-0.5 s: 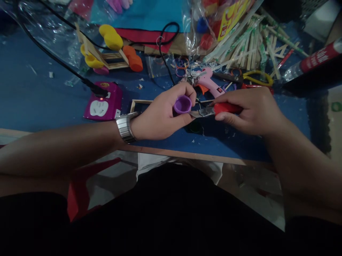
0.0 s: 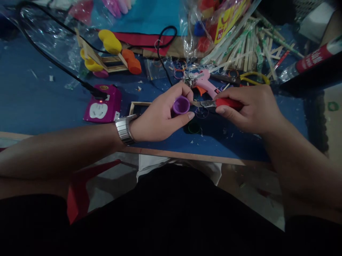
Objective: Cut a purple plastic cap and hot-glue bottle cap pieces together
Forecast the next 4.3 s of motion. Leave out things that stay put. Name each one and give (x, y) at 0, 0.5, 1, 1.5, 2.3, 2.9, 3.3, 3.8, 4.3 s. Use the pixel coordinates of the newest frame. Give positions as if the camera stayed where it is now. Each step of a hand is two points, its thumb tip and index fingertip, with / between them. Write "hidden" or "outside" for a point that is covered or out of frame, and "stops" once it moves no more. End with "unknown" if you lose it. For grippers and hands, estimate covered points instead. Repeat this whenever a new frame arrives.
purple plastic cap: (181, 106) (183, 107) (182, 108) (182, 113) (178, 115) (182, 118) (177, 123) (181, 115) (180, 122)
red utility knife: (222, 104) (218, 109) (219, 108) (215, 113) (214, 115) (211, 119) (211, 121) (213, 116) (210, 121)
left hand: (193, 114)/(191, 105) (191, 116)/(193, 108) (197, 119)/(192, 109) (201, 126)/(193, 114) (197, 124)/(188, 120) (192, 130)/(190, 123) (192, 131)/(184, 129) (195, 127)/(189, 118) (193, 134)/(188, 124)
right hand: (213, 110)/(211, 105) (210, 118)/(211, 112) (210, 117)/(208, 111) (208, 123)/(208, 118) (206, 125)/(205, 121) (203, 128)/(203, 123) (204, 130)/(200, 123) (204, 125)/(204, 122) (203, 130)/(200, 122)

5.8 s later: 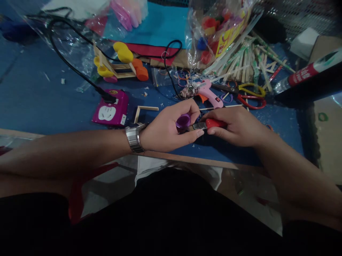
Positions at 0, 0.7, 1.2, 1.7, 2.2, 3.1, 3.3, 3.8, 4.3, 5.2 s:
purple plastic cap: (183, 122) (185, 123) (186, 126) (186, 127) (186, 127) (187, 131) (187, 131) (188, 131) (188, 132) (188, 138)
red utility knife: (212, 124) (210, 126) (211, 127) (211, 128) (211, 127) (211, 129) (211, 129) (211, 129) (211, 130) (211, 132)
left hand: (203, 132)/(191, 125) (202, 133)/(193, 127) (202, 137)/(193, 131) (203, 137)/(193, 131) (202, 138)/(193, 131) (201, 142)/(194, 135) (201, 142)/(194, 136) (202, 142)/(194, 136) (201, 143)/(194, 136) (199, 147)/(194, 141)
right hand: (204, 132)/(203, 127) (204, 134)/(203, 129) (204, 136)/(202, 130) (204, 136)/(201, 129) (204, 137)/(201, 129) (204, 141)/(198, 129) (204, 141)/(199, 129) (205, 141)/(198, 129) (205, 141)/(198, 129) (206, 144)/(197, 128)

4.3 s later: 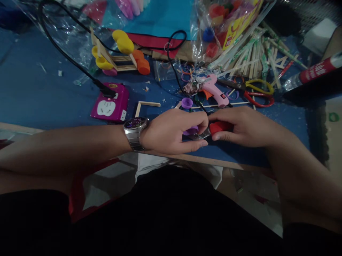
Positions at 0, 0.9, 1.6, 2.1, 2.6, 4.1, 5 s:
purple plastic cap: (191, 130) (191, 136) (191, 136) (191, 132) (191, 129) (189, 123) (190, 125)
left hand: (205, 142)/(198, 135) (202, 146)/(197, 139) (202, 146)/(197, 139) (204, 144)/(197, 136) (205, 140)/(198, 134) (204, 134)/(196, 128) (204, 137)/(197, 129)

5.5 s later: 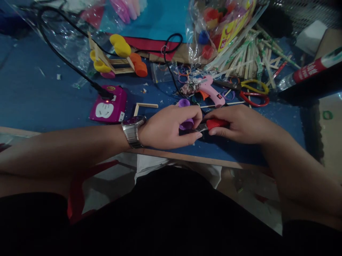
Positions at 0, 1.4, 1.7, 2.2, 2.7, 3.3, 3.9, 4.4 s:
purple plastic cap: (186, 124) (186, 120) (187, 121) (188, 130) (188, 130) (190, 139) (189, 123) (190, 120)
left hand: (200, 134)/(193, 129) (197, 130)/(193, 123) (199, 131)/(193, 124) (198, 139)/(195, 134) (198, 140)/(195, 134) (196, 145)/(195, 140) (208, 126)/(197, 128) (208, 124)/(198, 126)

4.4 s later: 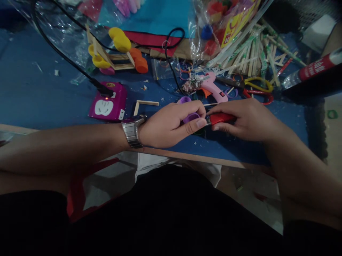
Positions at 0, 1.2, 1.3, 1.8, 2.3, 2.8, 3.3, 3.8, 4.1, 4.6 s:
purple plastic cap: (191, 119) (190, 123) (190, 124) (191, 122) (191, 128) (194, 138) (192, 126) (190, 125) (187, 127) (201, 110)
left hand: (211, 123)/(200, 125) (207, 133)/(197, 127) (206, 128)/(198, 127) (206, 126)/(199, 125) (201, 134)/(197, 131) (198, 145)/(200, 137) (205, 138)/(198, 129) (204, 135)/(196, 129) (203, 130)/(194, 127) (228, 123)/(207, 113)

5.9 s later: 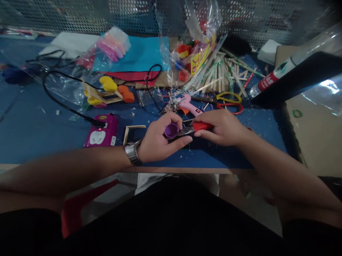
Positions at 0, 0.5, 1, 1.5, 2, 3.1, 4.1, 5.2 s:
left hand: (193, 139)/(180, 130) (185, 141)/(178, 133) (183, 137)/(173, 133) (181, 139)/(179, 134) (184, 136)/(174, 132) (183, 134)/(178, 127) (183, 135)/(179, 127) (184, 132)/(180, 123)

